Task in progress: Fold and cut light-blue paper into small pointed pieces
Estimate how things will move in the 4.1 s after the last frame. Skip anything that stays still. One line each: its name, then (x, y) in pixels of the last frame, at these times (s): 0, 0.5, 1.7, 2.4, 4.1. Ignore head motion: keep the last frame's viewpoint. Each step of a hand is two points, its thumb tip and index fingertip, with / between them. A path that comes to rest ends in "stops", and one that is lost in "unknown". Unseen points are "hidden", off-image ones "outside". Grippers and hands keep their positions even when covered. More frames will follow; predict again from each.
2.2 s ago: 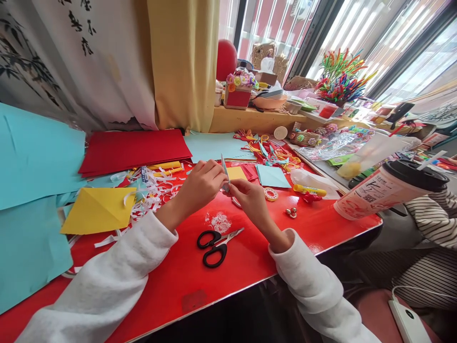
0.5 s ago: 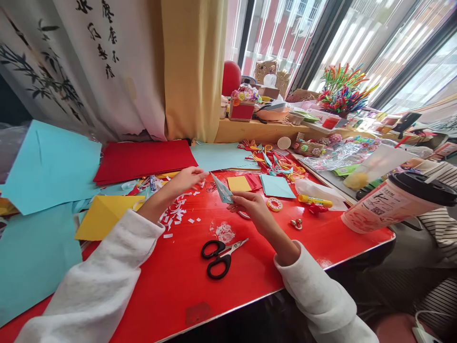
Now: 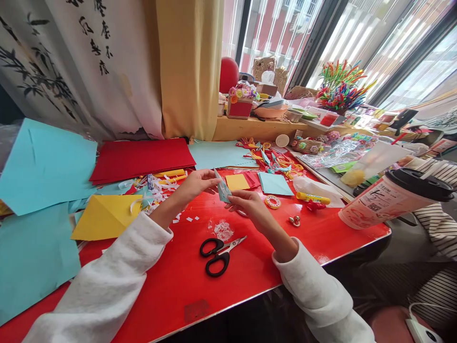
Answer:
pointed folded light-blue paper piece: (223, 190) (228, 188) (232, 187) (223, 187) (200, 230)
left hand: (223, 179)/(223, 181) (225, 186)/(227, 185) (228, 194)/(228, 197) (189, 152)/(190, 153) (235, 178)/(232, 175)
right hand: (229, 197)/(224, 197) (233, 195)/(228, 198) (230, 197)/(224, 200) (232, 199)/(228, 204) (276, 190)/(275, 179)

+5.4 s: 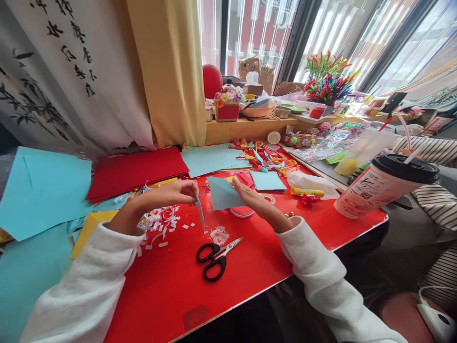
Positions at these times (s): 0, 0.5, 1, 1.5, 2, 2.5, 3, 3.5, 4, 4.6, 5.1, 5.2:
pointed folded light-blue paper piece: (200, 210) (224, 187) (301, 211) (298, 213) (303, 224) stops
light-blue paper square: (224, 193) (224, 198) (224, 198) (224, 198) (224, 198) (223, 197) (222, 184) (212, 175) (214, 192) (207, 195) (211, 205) (208, 207)
left hand: (196, 201)/(199, 198) (207, 193)/(209, 187) (211, 193)/(212, 189) (212, 194)/(213, 191) (218, 202)/(220, 199) (218, 202)/(216, 191) (212, 192)/(213, 186) (207, 177)/(209, 171) (197, 178)/(202, 175) (193, 209)/(208, 186) (203, 191)/(207, 187) (202, 192)/(206, 190)
right hand: (235, 181)/(227, 181) (235, 192)/(229, 191) (312, 223)/(305, 212) (308, 229)/(300, 216) (273, 248)/(262, 232) (280, 203)/(272, 190) (239, 177)/(233, 183) (224, 178)/(221, 174) (220, 183)/(216, 183) (218, 182)/(208, 185) (214, 189)/(208, 190) (210, 192)/(205, 194)

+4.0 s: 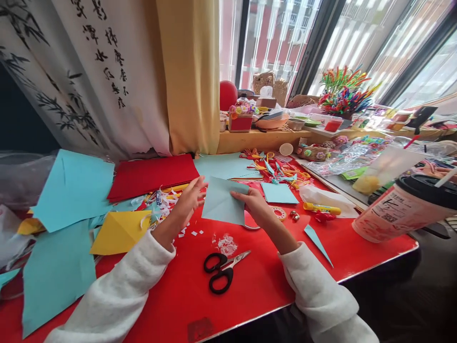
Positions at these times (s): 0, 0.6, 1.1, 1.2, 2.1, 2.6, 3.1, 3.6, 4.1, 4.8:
light-blue paper square: (225, 201) (218, 204) (222, 214) (219, 216) (215, 226) (215, 223) (219, 229) (225, 218) (217, 236) (211, 242)
left hand: (209, 186)/(214, 183) (203, 216)/(218, 195) (214, 200)/(217, 195) (213, 201)/(216, 198) (210, 202)/(208, 208) (216, 207)/(213, 213) (222, 211)/(218, 221) (225, 215)/(218, 224) (216, 212)/(215, 220) (217, 218)/(216, 227)
right hand: (230, 193)/(226, 192) (229, 191)/(219, 193) (224, 198)/(218, 199) (220, 201)/(215, 202) (221, 202)/(221, 207) (221, 200)/(220, 200) (220, 196)/(221, 201) (230, 188)/(230, 193) (211, 207)/(214, 208) (212, 211)/(215, 214)

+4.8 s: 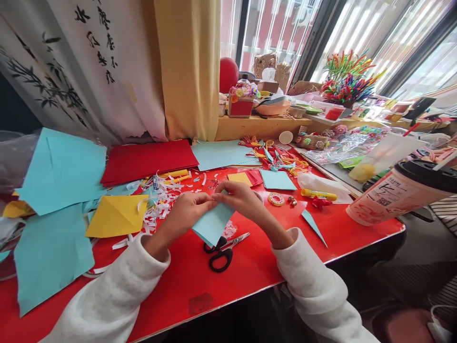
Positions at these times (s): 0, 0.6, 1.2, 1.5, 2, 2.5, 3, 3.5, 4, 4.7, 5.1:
light-blue paper square: (214, 222) (239, 184) (206, 223) (212, 222) (235, 189) (213, 194) (209, 200) (215, 210) (217, 216) (222, 223) (222, 225)
left hand: (219, 201)/(216, 211) (224, 216)/(223, 224) (214, 199)/(212, 201) (219, 201)/(212, 208) (222, 215)/(212, 223) (218, 204)/(218, 183) (200, 188)/(201, 174) (205, 195)/(213, 188) (218, 200)/(215, 199) (222, 208)/(220, 209) (221, 210)/(218, 213)
right hand: (213, 193)/(216, 198) (248, 166)/(247, 174) (213, 191)/(216, 196) (218, 189)/(220, 197) (251, 166)/(249, 175) (217, 186)/(214, 176) (226, 183)/(223, 171) (227, 185)/(223, 192) (225, 189)/(224, 197) (222, 196)/(224, 201) (219, 199)/(220, 203)

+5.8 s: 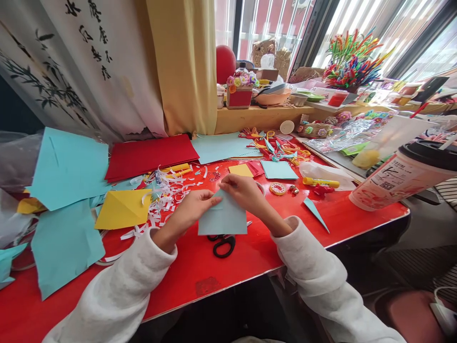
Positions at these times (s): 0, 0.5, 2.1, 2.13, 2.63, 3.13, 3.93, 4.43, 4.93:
light-blue paper square: (224, 213) (225, 216) (216, 211) (216, 211) (217, 213) (219, 215) (219, 219) (220, 222) (217, 224)
left hand: (224, 199)/(218, 206) (225, 200)/(224, 203) (217, 194)/(215, 202) (217, 194)/(215, 201) (217, 199)/(221, 196) (219, 193)/(218, 201) (217, 193)/(217, 196) (215, 191)/(213, 201) (216, 195)/(213, 201)
right hand: (220, 184)/(222, 190) (220, 184)/(220, 187) (219, 195)/(229, 205) (219, 195)/(231, 205) (219, 200)/(226, 208) (217, 200)/(234, 205) (215, 204)/(218, 205) (216, 202)/(225, 207) (217, 205)/(223, 212)

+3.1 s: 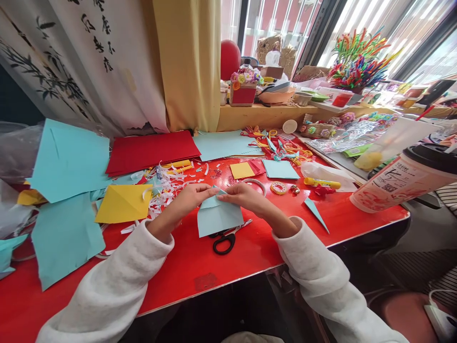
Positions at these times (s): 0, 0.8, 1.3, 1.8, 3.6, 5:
light-blue paper square: (219, 212) (219, 217) (221, 220) (217, 221) (207, 184) (211, 206)
left hand: (220, 191)/(219, 198) (218, 190)/(218, 194) (216, 188)/(214, 198) (217, 193)/(214, 198) (206, 178)/(210, 173) (216, 191)/(220, 183)
right hand: (218, 197)/(235, 203) (216, 201)/(218, 202) (217, 199)/(226, 205) (218, 202)/(224, 209) (227, 183)/(227, 181) (225, 188)/(222, 186)

